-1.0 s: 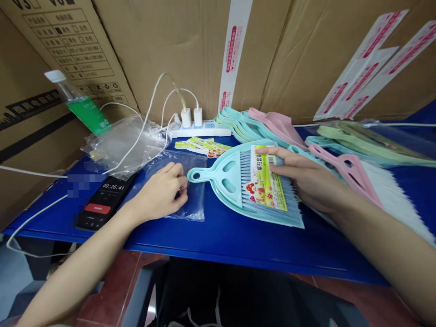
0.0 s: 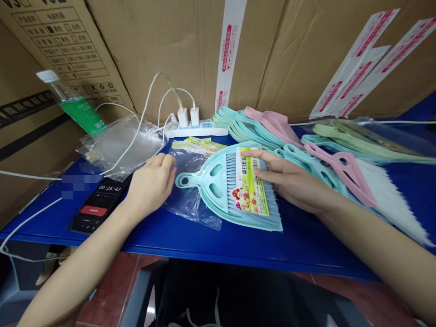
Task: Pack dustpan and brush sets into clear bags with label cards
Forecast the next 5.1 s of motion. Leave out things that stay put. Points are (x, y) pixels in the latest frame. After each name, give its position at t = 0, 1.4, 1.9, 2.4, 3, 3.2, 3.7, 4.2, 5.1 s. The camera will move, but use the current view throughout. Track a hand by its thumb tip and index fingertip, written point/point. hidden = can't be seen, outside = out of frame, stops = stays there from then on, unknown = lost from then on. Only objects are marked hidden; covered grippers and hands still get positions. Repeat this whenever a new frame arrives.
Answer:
light blue dustpan and brush set with label card: (234, 185) (233, 186) (230, 187) (228, 189) (226, 189) (223, 189) (218, 189) (216, 190) (213, 190)
clear plastic bag: (191, 188) (196, 189) (199, 189) (201, 190) (202, 191) stops
left hand: (173, 169)/(173, 171) (171, 176)/(178, 165) (172, 176)/(179, 168) (172, 177)/(179, 169) (171, 175)/(178, 168) (168, 175)/(176, 168) (165, 174)/(174, 167) (162, 174)/(172, 167) (159, 173)/(168, 167)
right hand: (246, 168)/(234, 154) (243, 170)/(231, 154) (242, 173)/(229, 158) (243, 176)/(229, 165) (242, 176)/(227, 165) (241, 177)/(227, 165) (240, 181)/(225, 168) (238, 181)/(224, 176) (240, 181)/(225, 171)

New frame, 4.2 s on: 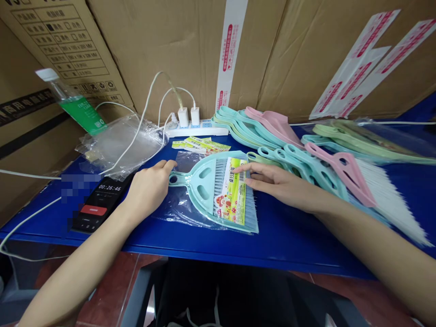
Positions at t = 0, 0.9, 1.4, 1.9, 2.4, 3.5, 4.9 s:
light blue dustpan and brush set with label card: (216, 190) (213, 189) (212, 189) (213, 189) (213, 190) (213, 190) (195, 189)

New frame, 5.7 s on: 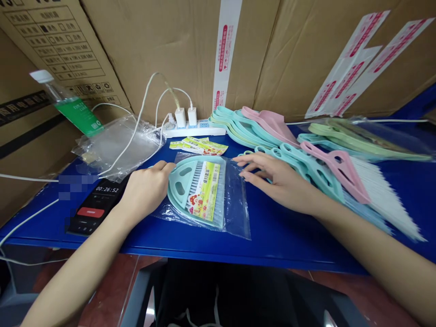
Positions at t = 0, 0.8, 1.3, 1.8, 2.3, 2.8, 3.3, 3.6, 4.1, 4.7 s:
light blue dustpan and brush set with label card: (194, 189) (199, 196) (197, 197) stops
clear plastic bag: (203, 193) (208, 208) (204, 212) stops
left hand: (162, 175)/(169, 170) (172, 178)/(181, 168) (163, 175)/(172, 162) (160, 169)/(169, 161) (161, 173)/(170, 163) (162, 169)/(167, 164) (164, 172)/(169, 170) stops
right hand: (242, 172)/(228, 165) (247, 176)/(229, 172) (249, 189)/(227, 179) stops

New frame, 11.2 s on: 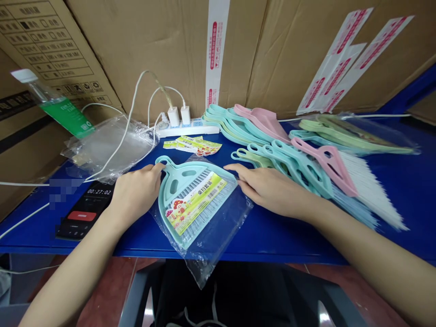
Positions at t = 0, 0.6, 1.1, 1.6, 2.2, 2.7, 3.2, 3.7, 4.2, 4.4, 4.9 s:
light blue dustpan and brush set with label card: (191, 196) (191, 198) (193, 198) (194, 197) (196, 186) (199, 176) stops
clear plastic bag: (200, 212) (199, 214) (198, 215) (198, 213) (200, 200) (204, 188) stops
left hand: (156, 174)/(159, 169) (156, 174)/(161, 168) (192, 206)/(189, 204) (189, 248)/(194, 231) (181, 218)/(192, 214) (188, 202)/(186, 204) stops
right hand: (239, 179)/(223, 171) (241, 184)/(222, 173) (233, 196)/(214, 185) (237, 190)/(233, 193) (241, 192)/(244, 197) (239, 188)/(243, 193) (239, 188)/(244, 194) (239, 190)/(242, 194) (238, 189)/(238, 193) stops

